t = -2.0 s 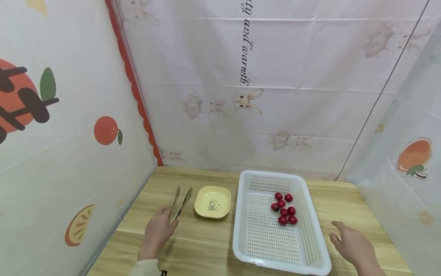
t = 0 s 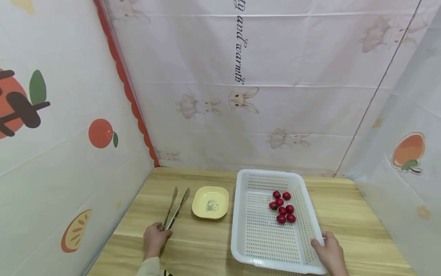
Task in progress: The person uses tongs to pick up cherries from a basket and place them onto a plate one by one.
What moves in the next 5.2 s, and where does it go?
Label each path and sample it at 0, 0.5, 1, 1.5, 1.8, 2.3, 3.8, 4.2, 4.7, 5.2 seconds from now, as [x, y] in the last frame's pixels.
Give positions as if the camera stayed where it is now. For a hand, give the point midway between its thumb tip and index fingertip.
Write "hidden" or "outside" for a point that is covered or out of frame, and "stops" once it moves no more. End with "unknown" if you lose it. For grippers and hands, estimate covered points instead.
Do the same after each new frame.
metal tongs: [174, 209] [174, 208] [172, 209] [171, 208] [169, 208] [169, 209] [188, 204] [195, 202] [202, 199] [215, 198]
left hand: [163, 227] [165, 228] [162, 224] [160, 220] [157, 217] [157, 218] [178, 211] [185, 208] [192, 206] [203, 205]

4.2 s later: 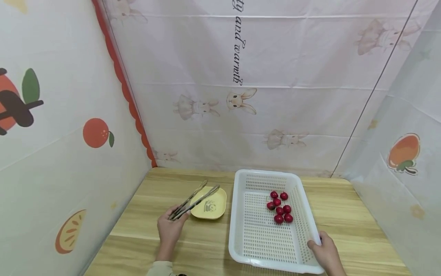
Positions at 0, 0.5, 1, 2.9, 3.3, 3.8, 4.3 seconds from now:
metal tongs: [193, 202] [200, 199] [212, 198] [250, 198] [259, 200] [264, 201] [267, 202]
red cherry: [270, 205] [270, 205] [270, 205] [270, 205] [272, 208] [274, 211] [277, 211]
left hand: [183, 208] [190, 206] [201, 205] [240, 197] [251, 198] [257, 200] [258, 200]

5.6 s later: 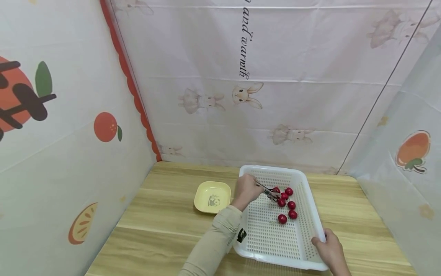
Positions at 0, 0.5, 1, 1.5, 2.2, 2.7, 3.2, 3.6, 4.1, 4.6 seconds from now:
metal tongs: [267, 191] [263, 189] [257, 188] [245, 184] [217, 185] [205, 189] [201, 193] [202, 192] [203, 189] [212, 186]
red cherry: [275, 197] [273, 193] [268, 191] [259, 184] [233, 181] [221, 183] [215, 187] [216, 188] [219, 195] [219, 195]
left hand: [257, 190] [254, 187] [247, 187] [235, 184] [207, 186] [196, 191] [191, 196] [192, 196] [194, 193] [203, 190]

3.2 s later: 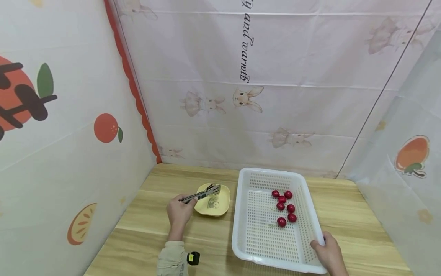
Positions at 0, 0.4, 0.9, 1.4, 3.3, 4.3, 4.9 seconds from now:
metal tongs: [201, 195] [202, 194] [203, 191] [212, 187] [262, 190] [268, 193] [268, 193]
red cherry: [214, 189] [215, 190] [219, 197] stops
left hand: [191, 197] [192, 197] [194, 194] [203, 191] [254, 189] [260, 193] [257, 191]

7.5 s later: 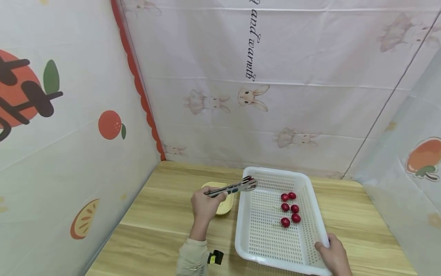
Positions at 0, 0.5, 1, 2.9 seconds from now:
metal tongs: [232, 188] [213, 189] [206, 193] [215, 191]
red cherry: [250, 182] [231, 182] [222, 184] [221, 191]
left hand: [220, 191] [203, 193] [195, 198] [206, 196]

